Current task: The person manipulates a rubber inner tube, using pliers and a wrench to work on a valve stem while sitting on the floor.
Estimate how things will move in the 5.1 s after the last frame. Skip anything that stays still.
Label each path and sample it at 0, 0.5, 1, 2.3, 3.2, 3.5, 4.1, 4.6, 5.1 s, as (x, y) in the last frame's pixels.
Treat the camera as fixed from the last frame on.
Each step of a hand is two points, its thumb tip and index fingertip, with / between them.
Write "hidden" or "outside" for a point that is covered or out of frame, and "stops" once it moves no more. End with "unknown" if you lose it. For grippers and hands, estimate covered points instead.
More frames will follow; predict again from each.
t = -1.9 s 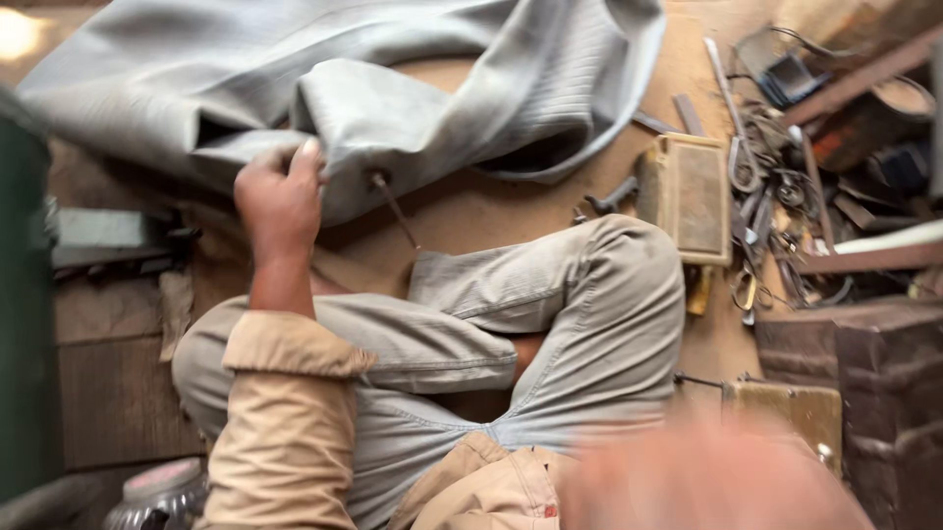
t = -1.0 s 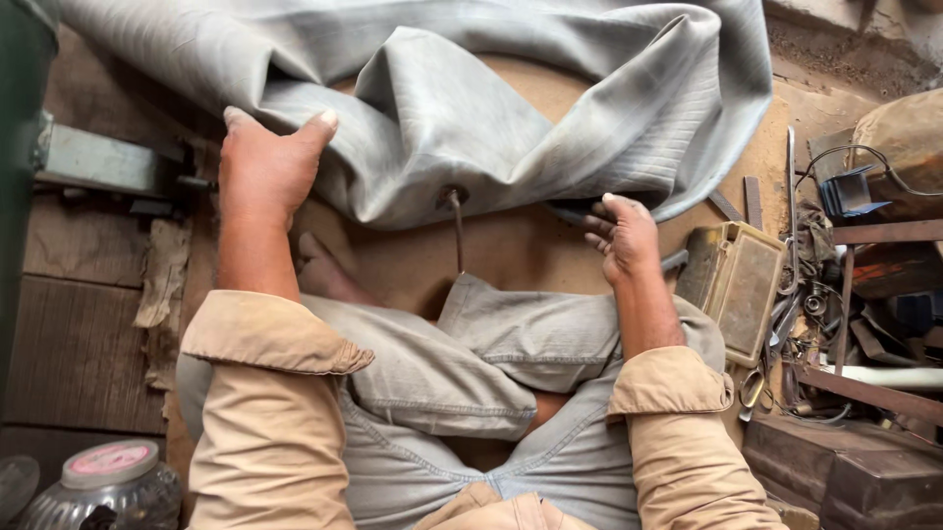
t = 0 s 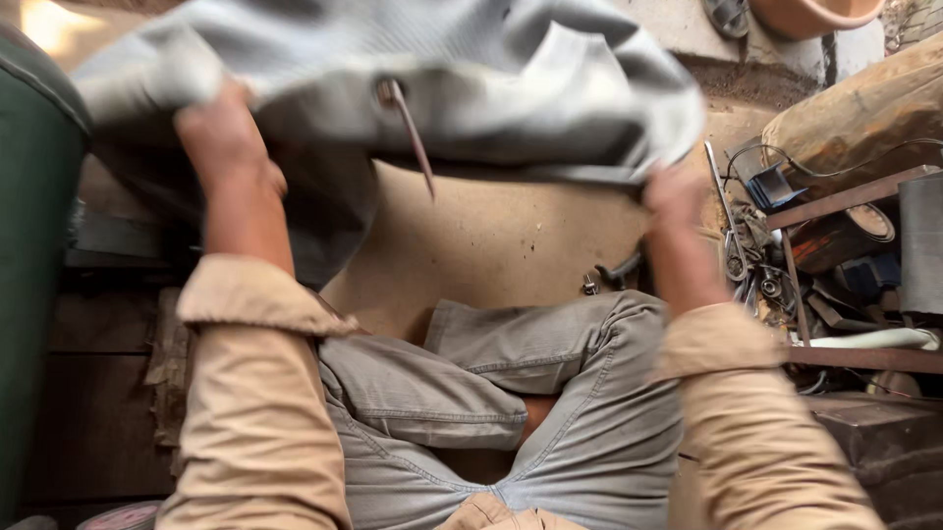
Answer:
gray rubber inner tube: (386, 81) (409, 109) (493, 78) stops
gray T-handle tool: (623, 269) (623, 269) (623, 269) (623, 269) (623, 269) (623, 269) (680, 233) (888, 287) hidden
small cross-shaped valve tool: (589, 284) (589, 284) (589, 284) (589, 284) (589, 284) (614, 315) hidden hidden hidden
left hand: (243, 78)/(245, 87) (324, 82)/(233, 83) (364, 154)/(311, 166) (455, 243)/(422, 248) (480, 253)/(446, 255) (492, 265)/(460, 266) (500, 268)/(472, 274) stops
right hand: (663, 162)/(676, 157) (659, 158)/(666, 157) (639, 290)/(641, 266) (647, 296)/(646, 290) (642, 302)/(638, 301) (642, 293)/(632, 301) (688, 236)/(684, 252) (875, 279)/(901, 282) (620, 319)/(623, 316)

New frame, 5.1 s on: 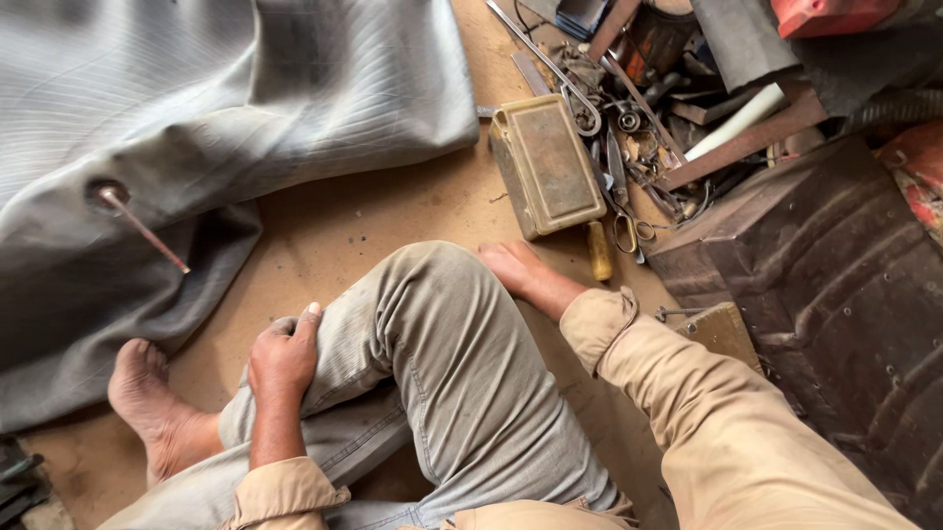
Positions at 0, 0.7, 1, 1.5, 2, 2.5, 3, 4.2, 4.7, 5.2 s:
small cross-shaped valve tool: hidden (504, 313) (511, 302) (628, 194) hidden hidden hidden hidden hidden hidden
yellowish plastic lidded box: (547, 165) (547, 165) (547, 168) (525, 168) stops
yellow-handled roller tool: (598, 249) (598, 249) (598, 249) (598, 249) (598, 249) (624, 225) (502, 220) (510, 199) hidden hidden
small metal pliers: hidden hidden hidden hidden hidden hidden hidden (599, 135) (464, 270) (385, 279)
left hand: (314, 307)/(303, 326) (310, 318)/(301, 333) (313, 314)/(305, 329) (309, 310)/(302, 326) (314, 308)/(305, 324) (312, 307)/(302, 323) (312, 309)/(302, 325) (293, 323)/(287, 337) (273, 323)/(268, 335) (327, 304)/(319, 314)
right hand: (468, 272)/(474, 265) (508, 261)/(507, 259) (533, 232)/(535, 214) (633, 157)/(630, 148) (597, 223)/(620, 217) (611, 225)/(638, 214) (501, 210)/(503, 217) (591, 177)/(600, 163) (452, 249)/(441, 238) (349, 257)/(344, 252)

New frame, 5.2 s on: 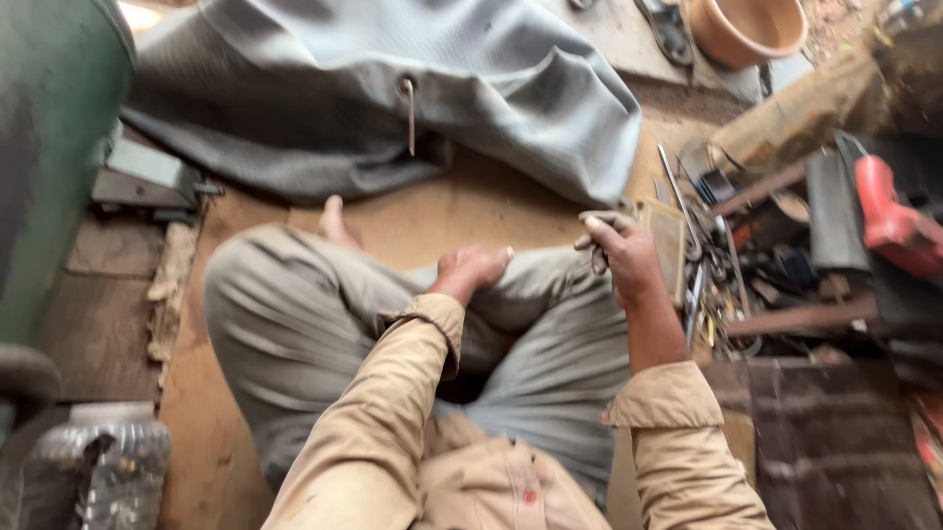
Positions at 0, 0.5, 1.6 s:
gray rubber inner tube: (398, 88) (398, 88) (421, 98)
small metal pliers: (595, 247) (556, 206) hidden
left hand: (511, 251)/(487, 259) (395, 184)/(376, 212) (398, 195)/(373, 212)
right hand: (591, 219)/(584, 217) (551, 175)/(545, 185) unknown

